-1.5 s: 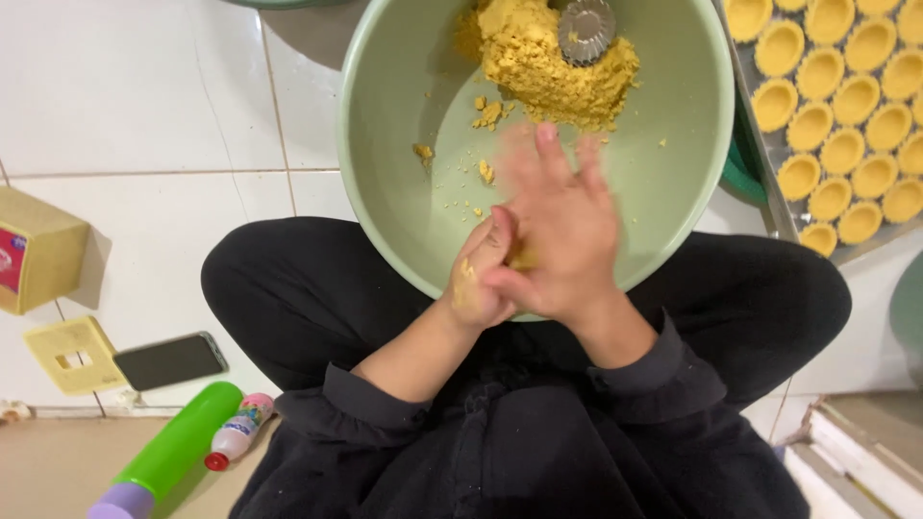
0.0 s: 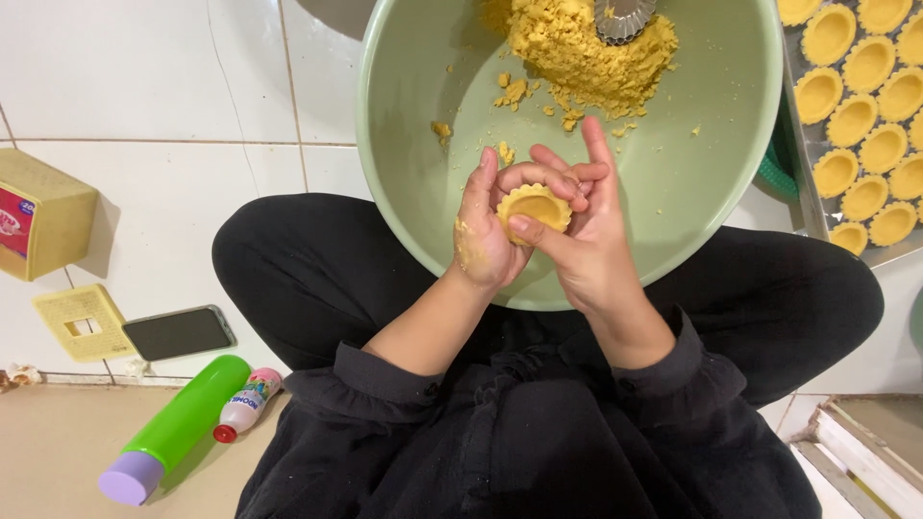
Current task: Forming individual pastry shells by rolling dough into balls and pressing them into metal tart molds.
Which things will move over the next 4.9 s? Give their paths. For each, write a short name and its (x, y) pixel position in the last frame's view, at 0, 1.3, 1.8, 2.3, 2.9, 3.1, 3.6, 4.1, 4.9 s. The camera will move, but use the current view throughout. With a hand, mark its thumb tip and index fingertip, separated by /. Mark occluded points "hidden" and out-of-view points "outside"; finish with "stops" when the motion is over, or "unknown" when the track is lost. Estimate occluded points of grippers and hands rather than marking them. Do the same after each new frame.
fluted tart mold lined with dough: (534, 212) (537, 219) hidden hidden outside stops
portion of yellow dough: hidden hidden hidden hidden hidden (599, 134) (484, 201) (539, 227) (548, 146)
left hand: (483, 150)/(564, 198) (486, 150)/(556, 113) (485, 158)/(539, 137) (442, 111)/(490, 77) (476, 48)/(477, 27) (470, 52)/(471, 35) (467, 38)/(468, 22) (466, 34)/(472, 14) (460, 111)/(544, 78)
right hand: (520, 226)/(591, 123) (534, 246)/(522, 164) unknown

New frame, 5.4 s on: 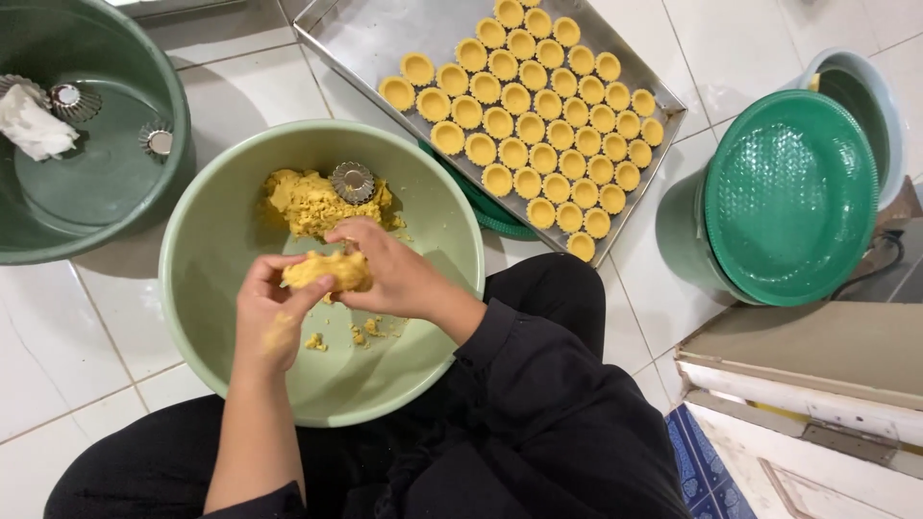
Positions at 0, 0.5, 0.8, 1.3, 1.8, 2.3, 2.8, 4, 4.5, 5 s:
fluted metal tart mold: (352, 182) (352, 182) (352, 182) (352, 182) (375, 188) (351, 283) (353, 275) (356, 284) stops
portion of yellow dough: (326, 271) (297, 282) (349, 310) (345, 307) (401, 185) (405, 267) (352, 276) (358, 279) stops
left hand: (326, 284)/(298, 261) (275, 266)/(273, 272) (332, 287)/(356, 277) (239, 291)/(350, 247) (280, 262)/(321, 249) (356, 280)/(350, 251) (362, 285)/(350, 253) (353, 287)/(347, 274) (356, 288)/(349, 260) (363, 291)/(353, 265)
right hand: (345, 292)/(328, 233) (333, 288)/(317, 264) (337, 272)/(324, 235) (326, 304)/(326, 238) (387, 188)/(401, 183) (395, 261)/(388, 241) (364, 283)/(344, 246) (355, 281)/(351, 261) (357, 275)/(360, 262) (362, 275)/(356, 264)

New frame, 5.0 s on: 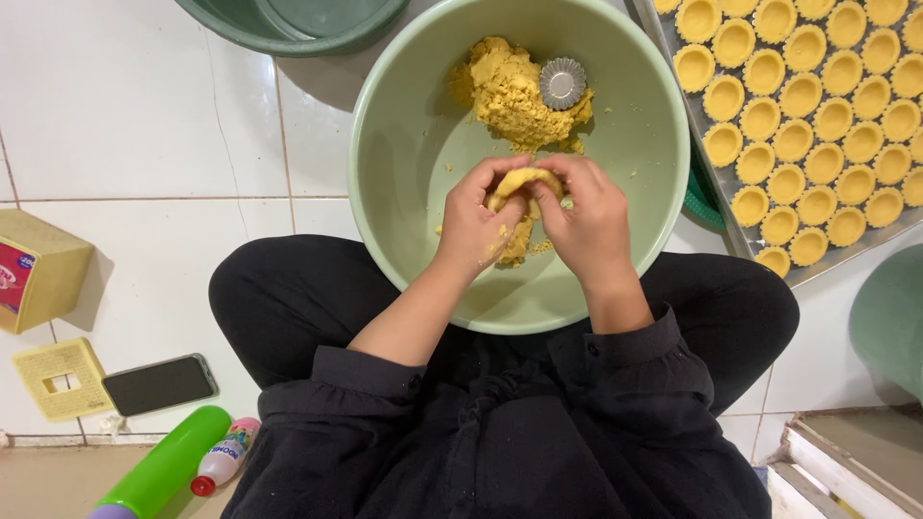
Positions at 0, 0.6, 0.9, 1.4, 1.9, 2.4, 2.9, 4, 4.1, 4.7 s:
fluted metal tart mold: (526, 190) (525, 185) (531, 184) (529, 189) (529, 191) (479, 219) (479, 216) (495, 229) (500, 220) (496, 229)
portion of yellow dough: (526, 182) (524, 179) (528, 178) (526, 183) (528, 186) (481, 218) (483, 216) (498, 234) (503, 226) (499, 235)
left hand: (523, 195)/(527, 161) (519, 188)/(520, 158) (529, 187)/(523, 165) (522, 196)/(525, 165) (523, 201)/(530, 171) (488, 219)/(487, 189) (494, 209)/(489, 182) (513, 221)/(502, 201) (518, 216)/(512, 187) (518, 223)/(503, 201)
right hand: (535, 177)/(539, 164) (531, 175)/(546, 162) (535, 173)/(553, 165) (535, 180)/(543, 170) (519, 185)/(537, 171) (460, 366)/(432, 271) (473, 367)/(451, 292) (515, 292)/(523, 168) (477, 400)/(431, 302) (510, 293)/(529, 174)

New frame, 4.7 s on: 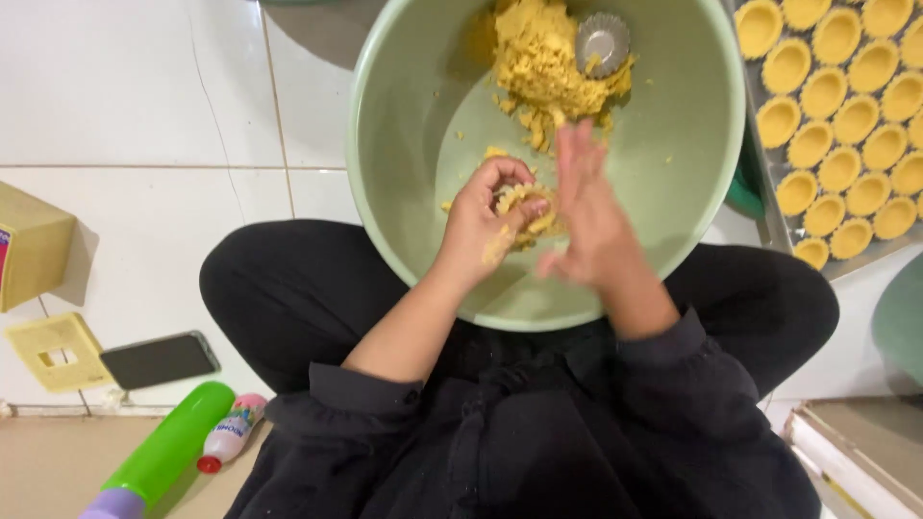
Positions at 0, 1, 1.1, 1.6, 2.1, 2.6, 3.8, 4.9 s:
fluted metal tart mold: (524, 211) (526, 196) (519, 196) (504, 179) (508, 174) (509, 181) (543, 193) (537, 209)
portion of yellow dough: (524, 211) (526, 196) (519, 196) (504, 177) (508, 174) (509, 181) (544, 190) (538, 206)
left hand: (546, 198)/(530, 171) (541, 188)/(539, 156) (542, 186)/(530, 164) (528, 172)/(514, 147) (522, 168)/(511, 139) (525, 172)/(516, 148) (522, 208)/(535, 143) (515, 224)/(538, 159)
right hand: (535, 281)/(563, 141) (486, 370)/(450, 288) (518, 271)/(563, 144) (498, 267)/(539, 149) (496, 346)/(465, 260) (493, 337)/(465, 252) (537, 181)/(547, 166) (530, 200)/(539, 184)

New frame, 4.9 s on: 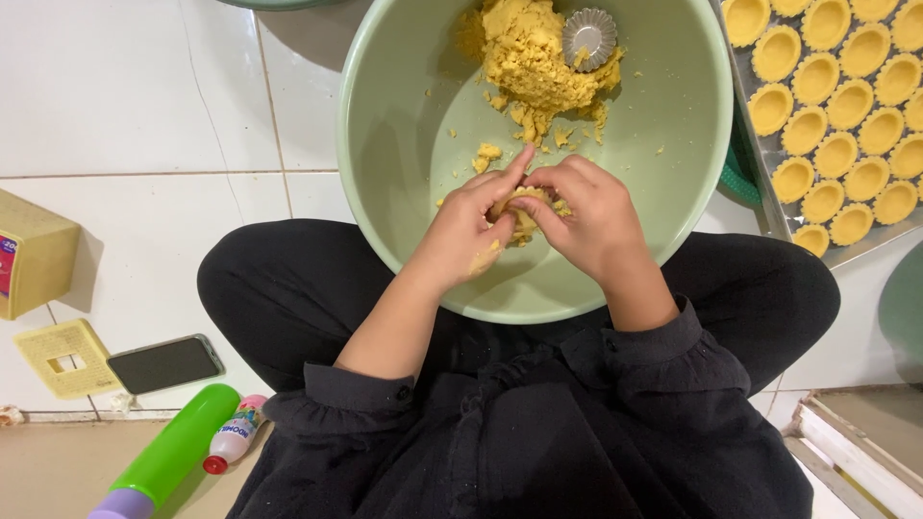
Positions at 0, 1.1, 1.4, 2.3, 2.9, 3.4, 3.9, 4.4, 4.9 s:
fluted metal tart mold: (528, 206) (533, 224) (541, 246) (537, 244) (521, 229) (526, 240) (516, 227) (523, 226) (526, 232)
portion of yellow dough: (528, 203) (533, 224) (541, 246) (537, 244) (521, 229) (526, 240) (516, 227) (523, 226) (526, 232)
left hand: (507, 222)/(527, 157) (516, 196)/(560, 141) (549, 222)/(577, 153) (513, 206)/(570, 202) (479, 180)/(548, 166) (473, 169)/(558, 212) (449, 172)/(542, 206) (456, 166)/(551, 203) (468, 162)/(554, 199)
right hand: (520, 198)/(528, 182) (627, 224)/(653, 172) (549, 274)/(553, 124) (529, 270)/(503, 149) (616, 238)/(527, 152) (508, 242)/(513, 210) (505, 219)/(603, 143) (503, 239)/(581, 138) (522, 222)/(533, 199)

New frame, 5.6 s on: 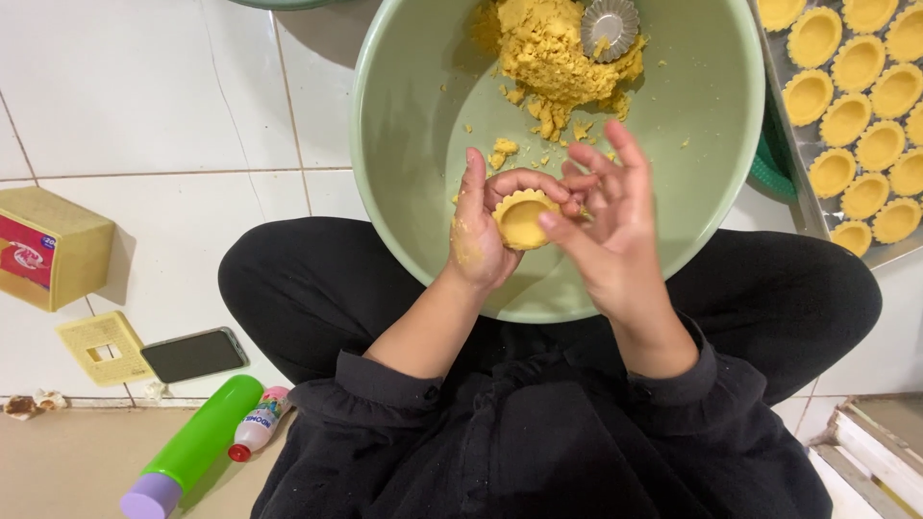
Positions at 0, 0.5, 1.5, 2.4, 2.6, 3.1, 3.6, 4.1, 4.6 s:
fluted metal tart mold: (526, 219) (526, 215) (560, 222) (561, 250) (560, 244) (532, 230) (526, 224) (525, 226) (565, 199)
portion of yellow dough: (526, 219) (526, 215) (560, 222) (561, 250) (560, 244) (532, 230) (526, 224) (525, 226) (565, 196)
left hand: (468, 152)/(559, 200) (466, 152)/(556, 194) (525, 181)/(575, 134) (567, 230)/(598, 168) (540, 206)/(585, 181) (489, 185)/(553, 192) (484, 183)/(548, 199) (479, 174)/(551, 204) (558, 213)/(560, 169)
right hand: (545, 224)/(608, 122) (531, 210)/(595, 114) (648, 249)/(544, 146) (579, 285)/(538, 141) (594, 275)/(541, 145) (572, 192)/(545, 184) (531, 211)/(572, 149) (516, 243)/(576, 141) (565, 194)/(580, 159)

